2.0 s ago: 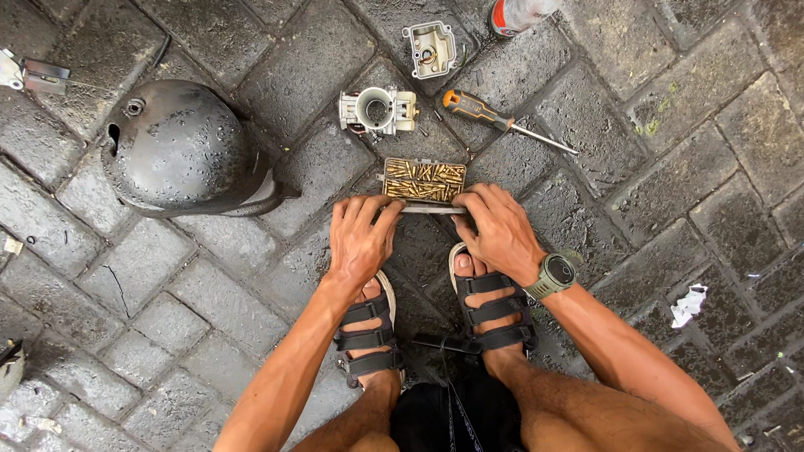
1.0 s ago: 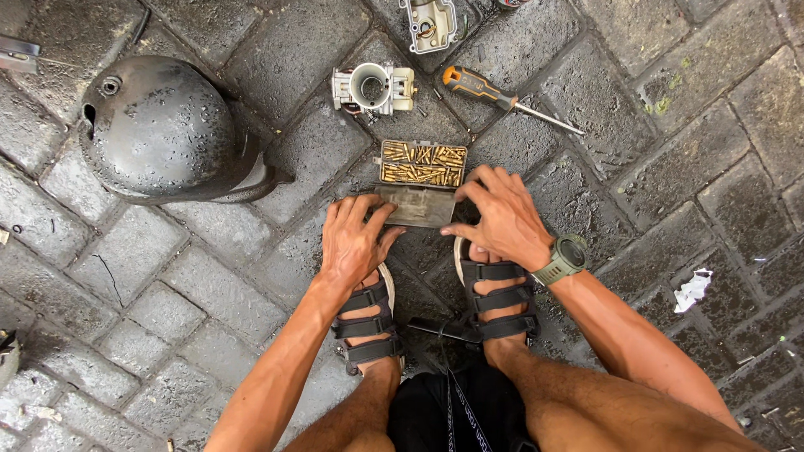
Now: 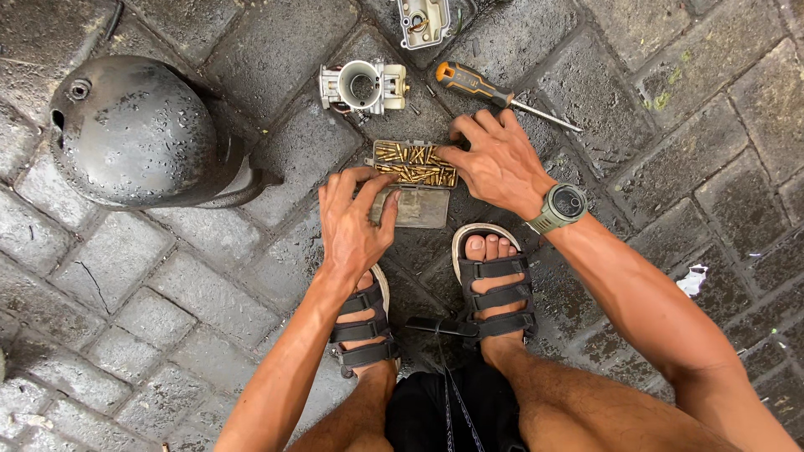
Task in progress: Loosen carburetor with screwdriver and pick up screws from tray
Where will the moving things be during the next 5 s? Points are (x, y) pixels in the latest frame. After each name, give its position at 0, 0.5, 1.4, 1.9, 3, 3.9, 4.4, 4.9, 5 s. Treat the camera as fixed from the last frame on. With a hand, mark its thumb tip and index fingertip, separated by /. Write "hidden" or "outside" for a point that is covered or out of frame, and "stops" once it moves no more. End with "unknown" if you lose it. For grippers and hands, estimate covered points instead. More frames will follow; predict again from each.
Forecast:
short brass jet: hidden hidden (442, 200) (440, 207) (392, 185) (393, 208) (399, 205) (428, 227) (429, 227)
left hand: (394, 193)/(395, 182) (385, 195)/(386, 185) (439, 216)/(445, 207) (440, 220)/(451, 218) (392, 197)/(393, 203) (390, 217)/(381, 218) (398, 216)/(392, 219) (427, 232)/(426, 232) (428, 233)/(427, 234)
right hand: (451, 159)/(445, 158) (460, 162)/(447, 158) (453, 179)/(437, 192) (454, 192)/(436, 199) (484, 139)/(472, 133) (441, 181)/(439, 176) (450, 175)/(445, 170) (437, 223)/(435, 223) (439, 221)/(437, 226)

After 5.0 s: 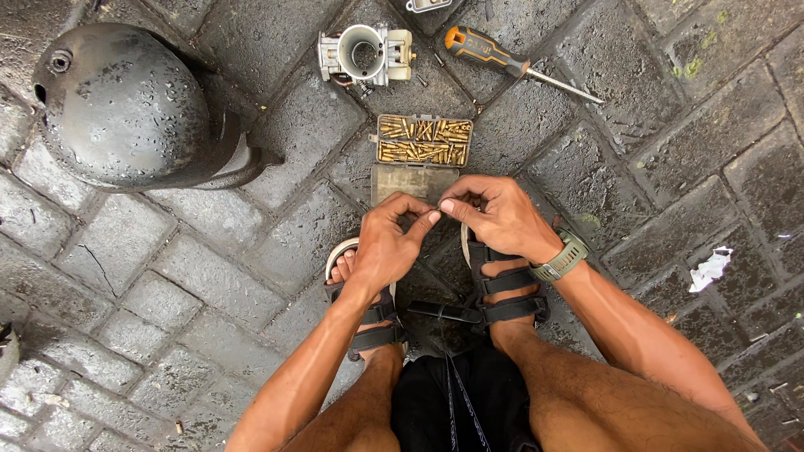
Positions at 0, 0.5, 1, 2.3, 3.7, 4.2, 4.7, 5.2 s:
short brass jet: (436, 208) (436, 206) (406, 194) (413, 199) (402, 190) stops
long brass jet: hidden hidden hidden hidden (449, 148) (446, 157) (448, 162) (450, 168)
left hand: (434, 215)/(433, 216) (435, 212)/(430, 216) (407, 205)/(402, 206) (413, 205)/(403, 196) (400, 199)/(401, 183) stops
right hand: (446, 202)/(443, 207) (438, 186)/(441, 204) (412, 176)/(407, 177) (418, 186)/(418, 194) (460, 146)/(457, 141) (464, 159)/(464, 152) (467, 161)/(467, 158) (467, 168)/(472, 164)

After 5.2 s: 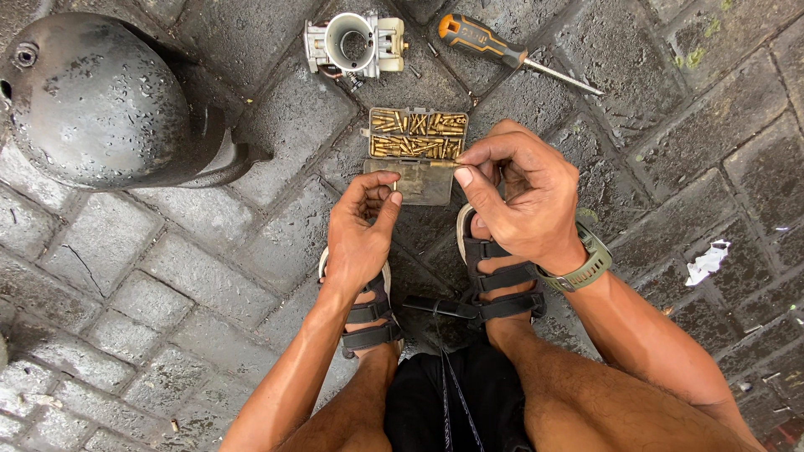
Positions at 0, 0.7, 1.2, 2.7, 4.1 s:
short brass jet: (394, 186) (386, 194) (380, 190) (372, 183) (372, 170)
long brass jet: (443, 164) (445, 137) (428, 162) (408, 180) (408, 180)
left hand: (395, 195)/(394, 177) (388, 204)/(387, 189) (381, 199)/(381, 184) (372, 193)/(370, 176) (376, 181)/(368, 160)
right hand: (461, 165)/(466, 161) (454, 135)/(455, 131) (445, 160)/(446, 158) (450, 155)/(453, 151) (446, 143)/(446, 140)

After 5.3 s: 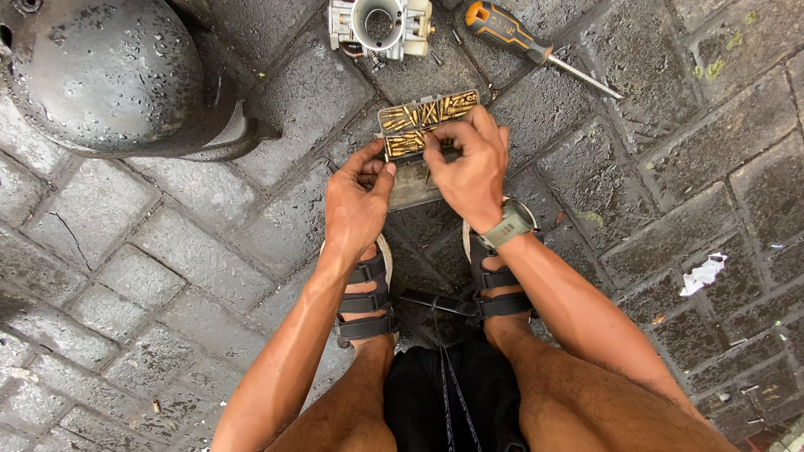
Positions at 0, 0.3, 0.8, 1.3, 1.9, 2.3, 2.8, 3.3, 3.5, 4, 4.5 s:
short brass jet: (387, 158) (383, 154) (413, 184) (421, 190) (426, 192) (427, 194) (385, 168) (360, 155) stops
long brass jet: (425, 136) (437, 165) (454, 185) (458, 188) (451, 193) (453, 196) (470, 174) (442, 167) (437, 171) stops
left hand: (387, 169)/(381, 145) (386, 166)/(385, 140) (419, 196)/(421, 169) (430, 201)/(433, 178) (438, 203)/(438, 181) (438, 205)/(442, 186) (401, 182)/(400, 158) (371, 166)/(368, 145) stops
right hand: (434, 135)/(436, 137) (454, 171)/(457, 168) (466, 189)/(472, 181) (465, 195)/(474, 185) (464, 200)/(472, 192) (464, 201)/(472, 192) (475, 180)/(481, 172) (458, 177)/(455, 168) (454, 160)/(451, 151) (423, 141)/(425, 143) (426, 143)/(429, 140)

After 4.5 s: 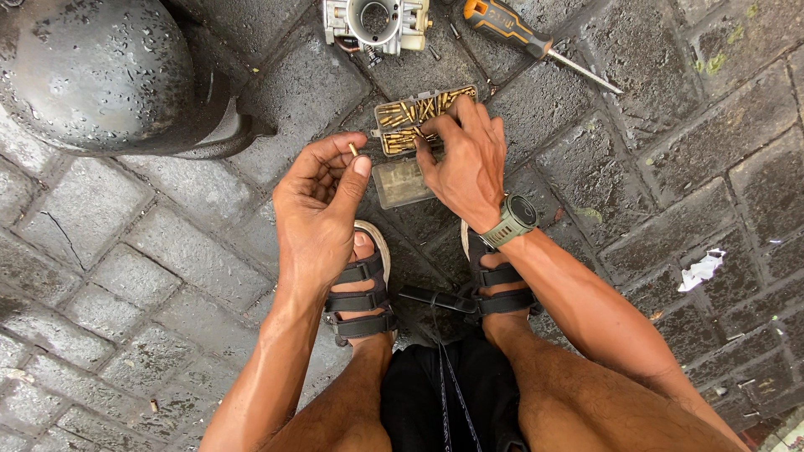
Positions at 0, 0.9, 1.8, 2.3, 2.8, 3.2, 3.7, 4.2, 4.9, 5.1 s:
short brass jet: (353, 149) (378, 172) (355, 151) (356, 160) (355, 156) (352, 157) (345, 150) stops
left hand: (365, 161)/(359, 139) (381, 189)/(369, 150) (360, 166)/(346, 133) (359, 175)/(352, 143) (359, 170)/(352, 141) (356, 170)/(348, 142) (348, 164)/(343, 143) stops
right hand: (423, 139)/(426, 136) (423, 135)/(427, 138) (428, 145)/(431, 141) (431, 148)/(431, 142) (431, 152)/(430, 142) (457, 135)/(451, 126) (508, 120)/(496, 102) (455, 171)/(449, 159) (442, 172)/(445, 166) (443, 180)/(445, 174)

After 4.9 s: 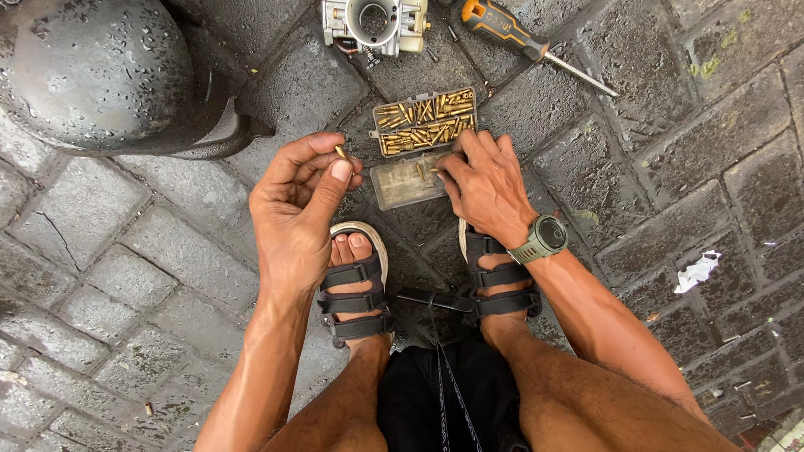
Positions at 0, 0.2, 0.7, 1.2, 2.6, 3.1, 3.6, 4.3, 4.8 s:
short brass jet: (340, 153) (341, 154) (355, 162) (357, 163) (357, 166) (355, 165) (351, 160) (357, 163) (364, 169)
long brass jet: (436, 169) (438, 173) (453, 192) (455, 198) (454, 208) (446, 167) hidden hidden hidden
left hand: (345, 165)/(339, 145) (344, 168)/(341, 146) (358, 177)/(352, 151) (361, 179)/(355, 153) (358, 180)/(354, 154) (356, 179)/(352, 154) (354, 175)/(349, 151) (360, 179)/(356, 154) (366, 181)/(362, 157)
right hand: (439, 174)/(442, 168) (440, 181)/(442, 176) (466, 196)/(445, 197) (462, 214)/(466, 198) (442, 233)/(451, 193) (442, 179)/(443, 161) (418, 178)/(428, 178) (418, 179)/(425, 176) (424, 192)/(431, 185)

